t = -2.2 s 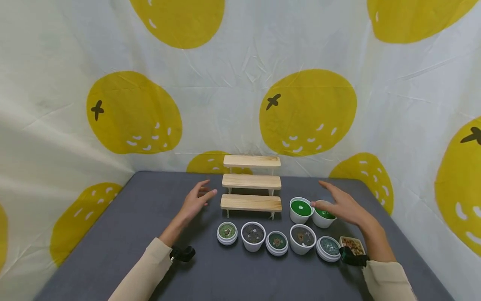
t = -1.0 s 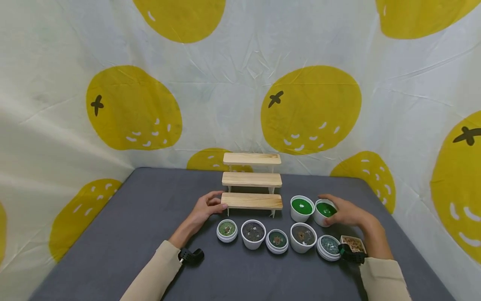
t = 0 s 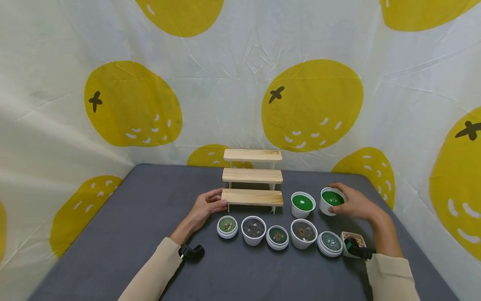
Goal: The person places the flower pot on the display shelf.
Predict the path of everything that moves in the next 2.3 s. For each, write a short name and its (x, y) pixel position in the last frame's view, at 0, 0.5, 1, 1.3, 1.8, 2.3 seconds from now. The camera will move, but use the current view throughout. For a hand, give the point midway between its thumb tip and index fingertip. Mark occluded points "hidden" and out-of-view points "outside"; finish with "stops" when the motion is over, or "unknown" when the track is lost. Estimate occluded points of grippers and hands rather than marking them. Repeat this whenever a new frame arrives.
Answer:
round white pot with bright green filling: (331, 201) (330, 192) (316, 183) (301, 172) (287, 151) (270, 144)
right hand: (333, 199) (334, 188) (318, 180) (305, 167) (290, 147) (274, 140)

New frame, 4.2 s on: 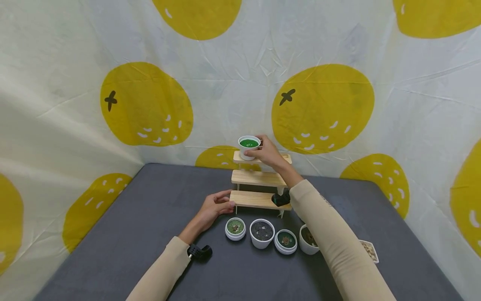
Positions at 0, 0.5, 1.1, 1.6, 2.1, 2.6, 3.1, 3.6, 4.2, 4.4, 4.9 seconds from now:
right hand: (254, 145) (262, 144) (295, 152) (321, 177) (324, 188) (321, 192) (320, 195) (318, 201) (315, 205) stops

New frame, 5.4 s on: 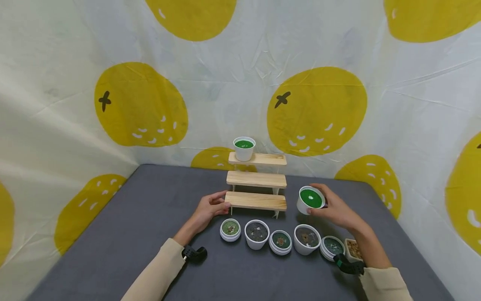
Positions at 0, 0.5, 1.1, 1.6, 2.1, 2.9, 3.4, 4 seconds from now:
round white pot with bright green filling: (310, 200) (312, 192) (313, 186) (308, 177) (299, 162) (286, 152) (279, 149) (274, 150)
right hand: (313, 197) (318, 189) (318, 183) (314, 173) (304, 159) (290, 148) (283, 146) (279, 146)

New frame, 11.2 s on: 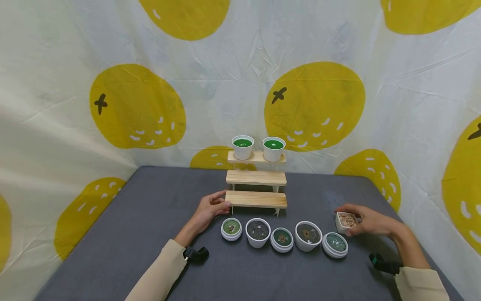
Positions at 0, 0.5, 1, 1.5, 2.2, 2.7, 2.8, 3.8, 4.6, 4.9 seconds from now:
square white pot with pebbles: (346, 222) (346, 221) (345, 217) (343, 213) (340, 207) (338, 205) (337, 203) (319, 183) (295, 173) (286, 169)
right hand: (347, 222) (348, 221) (346, 217) (344, 212) (339, 206) (338, 204) (336, 203) (319, 184) (295, 173) (285, 170)

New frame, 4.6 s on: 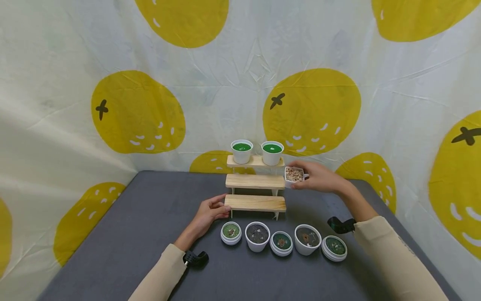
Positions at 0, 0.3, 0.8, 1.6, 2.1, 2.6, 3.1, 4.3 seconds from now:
square white pot with pebbles: (294, 176) (285, 173) (275, 171) (263, 166) (253, 168) (247, 172) (242, 174) (241, 173)
right hand: (294, 177) (284, 173) (275, 172) (263, 166) (256, 169) (250, 173) stops

